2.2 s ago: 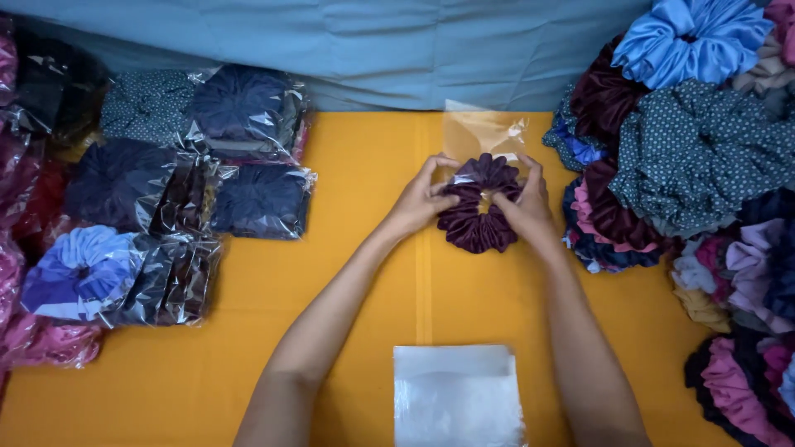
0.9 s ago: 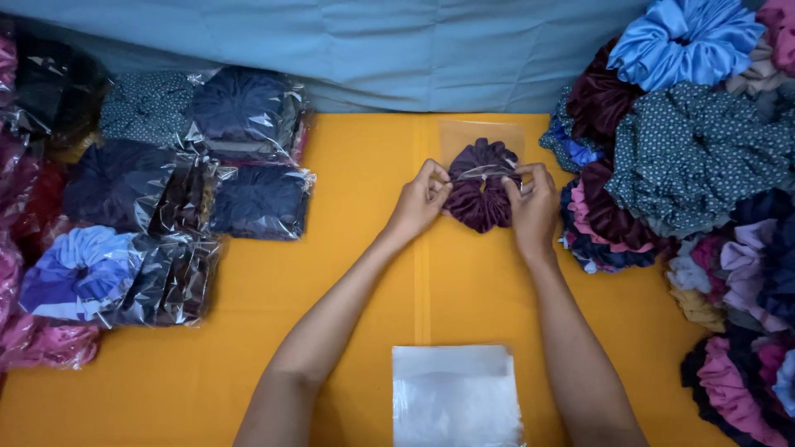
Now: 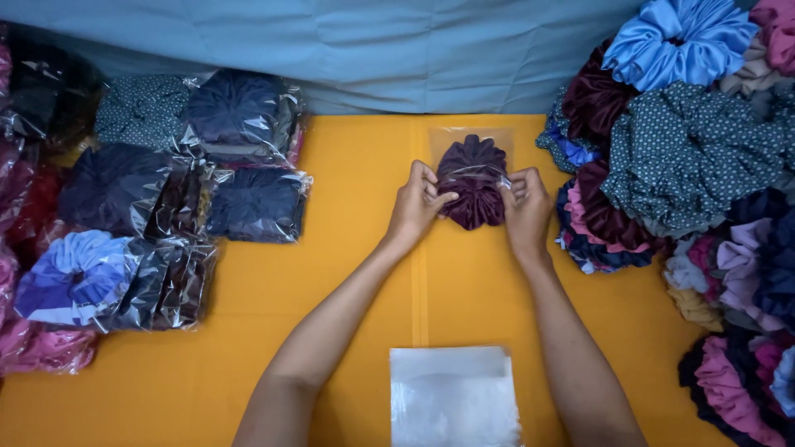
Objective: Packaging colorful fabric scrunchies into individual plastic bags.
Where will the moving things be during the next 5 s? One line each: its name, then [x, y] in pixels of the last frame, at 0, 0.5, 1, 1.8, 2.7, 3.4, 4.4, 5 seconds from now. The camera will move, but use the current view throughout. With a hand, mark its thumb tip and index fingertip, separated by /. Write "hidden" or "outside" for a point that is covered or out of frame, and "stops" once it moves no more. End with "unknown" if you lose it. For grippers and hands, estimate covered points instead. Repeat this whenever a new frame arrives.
dark maroon satin scrunchie: [472, 181] [473, 179] [476, 177] [469, 172] [464, 166] [465, 171] [461, 165] [458, 167]
clear plastic bag: [471, 163] [474, 165] [475, 169] [467, 168] [464, 168] [465, 177] stops
left hand: [457, 197]/[434, 181] [444, 190]/[436, 179] [451, 199]/[442, 187] [450, 198]/[442, 187] [441, 201]/[436, 188] [470, 259]/[474, 234] [475, 273]/[466, 231] [475, 271]/[466, 232]
right hand: [501, 187]/[510, 182] [493, 191]/[514, 165] [490, 190]/[507, 185] [461, 186]/[458, 167] [452, 176]/[455, 135] [467, 201]/[451, 161] [459, 184]/[436, 144] [443, 199]/[428, 174]

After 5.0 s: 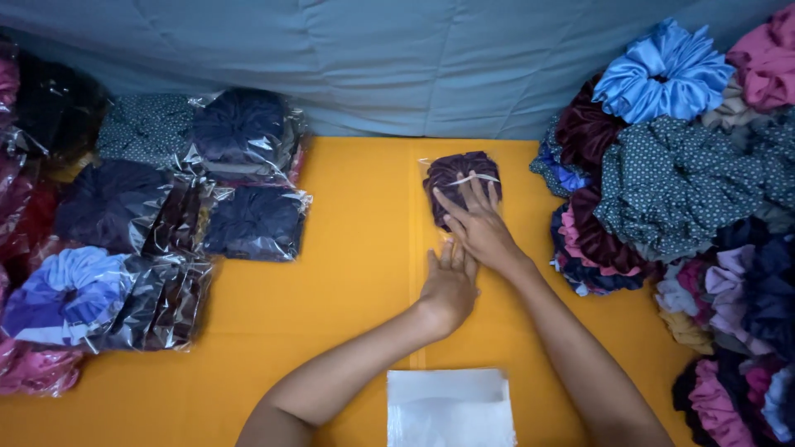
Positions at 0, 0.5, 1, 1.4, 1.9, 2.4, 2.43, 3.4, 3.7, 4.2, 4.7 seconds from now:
dark maroon satin scrunchie: [463, 189] [465, 188] [475, 193] [478, 195] [477, 194] [478, 195] [477, 195] [484, 190] stops
clear plastic bag: [463, 196] [465, 197] [475, 202] [478, 203] stops
left hand: [478, 291]/[469, 252] [479, 292]/[470, 252] [473, 285]/[470, 255] [467, 285]/[470, 258] [459, 277]/[472, 257] [459, 277]/[470, 260] [458, 278]/[469, 261] [515, 184]/[518, 181] [510, 200]/[522, 191] [507, 193]/[515, 191] [494, 198]/[515, 185]
right hand: [448, 219]/[434, 195] [458, 213]/[434, 185] [457, 218]/[447, 185] [454, 222]/[446, 189] [458, 221]/[449, 189] [462, 246]/[457, 220] [461, 245]/[457, 218] [451, 233]/[453, 213] [449, 239]/[450, 221] [462, 251]/[460, 226] [462, 252]/[475, 221]

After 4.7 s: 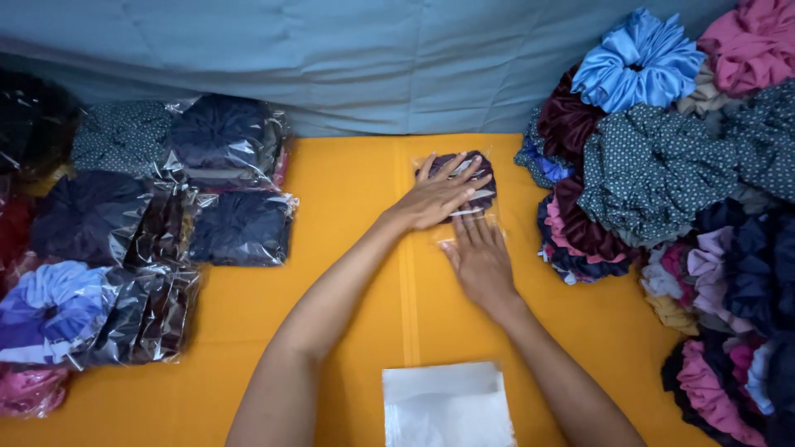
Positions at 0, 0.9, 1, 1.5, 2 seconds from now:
dark maroon satin scrunchie: [458, 185] [457, 188] [457, 187] [450, 197] [445, 202]
clear plastic bag: [460, 195] [457, 198] [457, 196] [451, 206] [446, 210]
left hand: [471, 192]/[491, 179] [460, 223]/[470, 192] [460, 222]/[470, 192] [453, 232]/[463, 202] [446, 236]/[457, 205]
right hand: [444, 247]/[455, 216] [450, 247]/[460, 220] [455, 254]/[459, 225] [496, 223]/[499, 206] [482, 241]/[486, 212]

